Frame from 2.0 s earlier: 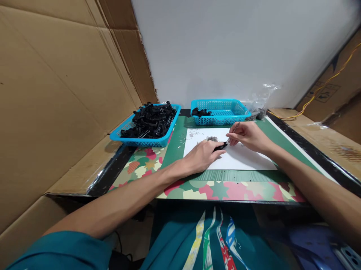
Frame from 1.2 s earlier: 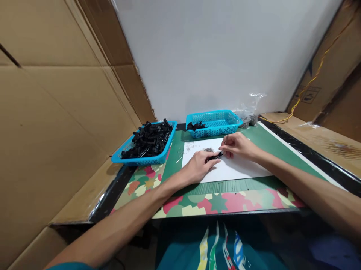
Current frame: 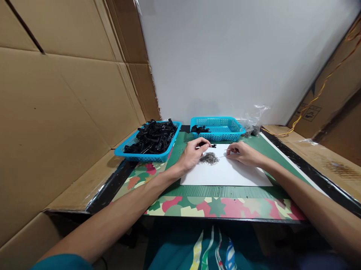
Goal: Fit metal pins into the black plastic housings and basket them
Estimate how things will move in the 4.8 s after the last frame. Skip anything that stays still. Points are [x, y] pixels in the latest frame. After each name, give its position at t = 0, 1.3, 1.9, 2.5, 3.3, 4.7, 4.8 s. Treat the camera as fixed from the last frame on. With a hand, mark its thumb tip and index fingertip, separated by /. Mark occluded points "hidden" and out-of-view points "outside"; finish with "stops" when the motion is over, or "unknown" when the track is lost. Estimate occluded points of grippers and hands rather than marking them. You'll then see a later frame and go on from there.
black plastic housing: [205, 145] [213, 153] [212, 149] [212, 150] [203, 150] stops
left hand: [210, 144]/[210, 148] [223, 153]/[220, 159] [221, 150]/[218, 155] [218, 152]/[218, 156] [210, 151]/[212, 151] [211, 152]/[214, 153] [212, 153]/[215, 153]
right hand: [227, 155]/[228, 157] [220, 151]/[221, 155] [220, 151]/[220, 153] [224, 152]/[222, 154] [222, 159]/[221, 162] [223, 153]/[221, 155] [221, 152]/[220, 155]

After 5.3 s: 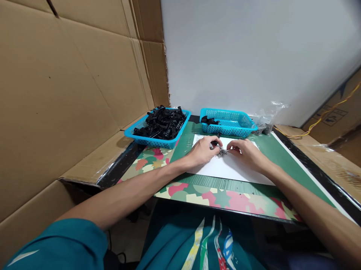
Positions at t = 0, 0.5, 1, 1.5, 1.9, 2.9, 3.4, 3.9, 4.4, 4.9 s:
black plastic housing: [214, 143] [221, 142] [221, 142] [223, 141] [226, 141] [226, 137] [227, 137] [227, 136] [226, 134] [230, 135]
left hand: [217, 148]/[223, 147] [226, 144]/[226, 151] [228, 146]/[226, 151] [229, 143]/[227, 149] [232, 144]/[226, 150] [230, 143]/[228, 148] [230, 143]/[227, 147] [230, 142]/[225, 147] [227, 139]/[228, 145] [231, 145]/[230, 134]
right hand: [232, 149]/[227, 152] [228, 143]/[228, 146] [227, 144]/[226, 145] [230, 143]/[228, 145] [229, 146]/[227, 146] [229, 142]/[228, 147] [231, 140]/[231, 144] [231, 144]/[227, 144] [232, 143]/[232, 146] [235, 144]/[230, 148]

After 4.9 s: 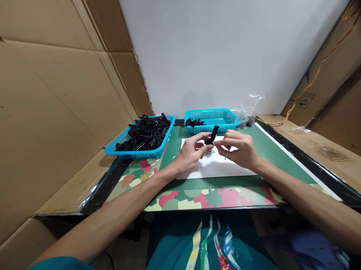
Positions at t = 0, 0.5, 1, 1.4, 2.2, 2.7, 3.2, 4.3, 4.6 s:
black plastic housing: [213, 137] [212, 138] [209, 147] [214, 145] [219, 156] [218, 157] [215, 157] [217, 150] [215, 149]
thin metal rod: [227, 153] [225, 157] [226, 153] hidden hidden hidden [218, 143] hidden hidden
left hand: [215, 146]/[213, 135] [214, 148]/[214, 137] [211, 141]/[210, 155] [216, 150]/[215, 137] [215, 160]/[216, 157] [215, 160]/[216, 158] [215, 160]/[214, 159] [213, 156]/[213, 152] [210, 151]/[211, 147]
right hand: [218, 144]/[214, 149] [216, 149]/[213, 152] [216, 146]/[213, 149] [219, 146]/[218, 149] [225, 131]/[227, 146] [212, 151]/[216, 155] [210, 153]/[219, 157] [231, 129]/[230, 129] [224, 140]/[222, 146]

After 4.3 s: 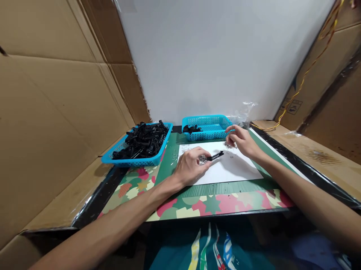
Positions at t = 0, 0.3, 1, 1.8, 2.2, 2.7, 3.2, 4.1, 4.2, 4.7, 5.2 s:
black plastic housing: [215, 156] [213, 155] [196, 125] hidden hidden hidden hidden hidden hidden hidden hidden
black plastic housing: hidden hidden hidden hidden hidden [158, 123] [213, 146] [198, 154] [199, 155] [198, 154] [195, 149]
left hand: [211, 162]/[212, 158] [208, 157]/[210, 153] [197, 127]/[197, 124] [152, 135]/[152, 135] [147, 139]/[153, 134] [159, 123]/[158, 121] [209, 145]/[202, 144] [198, 146]/[203, 143] [201, 147]/[205, 146] [208, 150]/[207, 156] [204, 143]/[201, 149]
right hand: [228, 136]/[227, 135] [221, 146]/[219, 152] [226, 146]/[223, 149] [219, 150]/[228, 158] [221, 144]/[228, 152] [221, 153]/[222, 154] [219, 145]/[218, 147] [213, 149]/[216, 151] [212, 148]/[215, 149] [208, 154]/[210, 154] [203, 148]/[206, 149]

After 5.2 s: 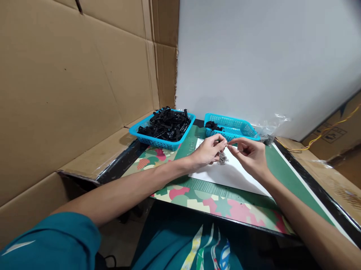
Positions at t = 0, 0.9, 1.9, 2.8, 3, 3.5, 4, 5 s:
black plastic housing: [218, 144] [220, 151] [228, 159] [226, 154] [229, 158] stops
left hand: [229, 140]/[223, 146] [225, 164]/[228, 137] [228, 163]/[234, 164] [228, 156]/[231, 155] [229, 162]/[233, 161] [230, 161]/[231, 165] [230, 161]/[231, 165] [228, 160]/[227, 166]
right hand: [228, 145]/[228, 148] [231, 147]/[233, 151] [234, 156]/[235, 158] [234, 153]/[236, 155] [235, 155]/[237, 156] [234, 155]/[235, 157] [236, 156]/[238, 159] [247, 132]/[239, 143]

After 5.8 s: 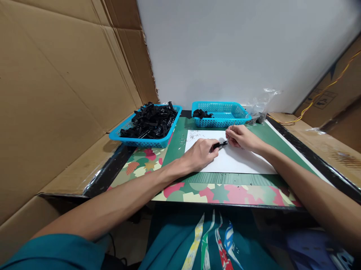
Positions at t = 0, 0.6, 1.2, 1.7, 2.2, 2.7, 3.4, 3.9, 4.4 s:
black plastic housing: [219, 145] [219, 140] [205, 127] [216, 130] [219, 133] [218, 131] [215, 139] [214, 140] [211, 129]
left hand: [218, 149]/[220, 152] [218, 143]/[218, 144] [212, 130]/[212, 127] [220, 138]/[219, 138] [223, 140]/[223, 141] [221, 135]/[219, 139] [218, 136]/[217, 139] [218, 136]/[216, 141] [211, 133]/[213, 135]
right hand: [223, 130]/[228, 139] [227, 126]/[229, 136] [239, 140]/[239, 141] [237, 143]/[239, 145] [224, 132]/[226, 136] [220, 134]/[217, 137] [220, 137]/[219, 137] [223, 138]/[220, 141] [232, 142]/[231, 144]

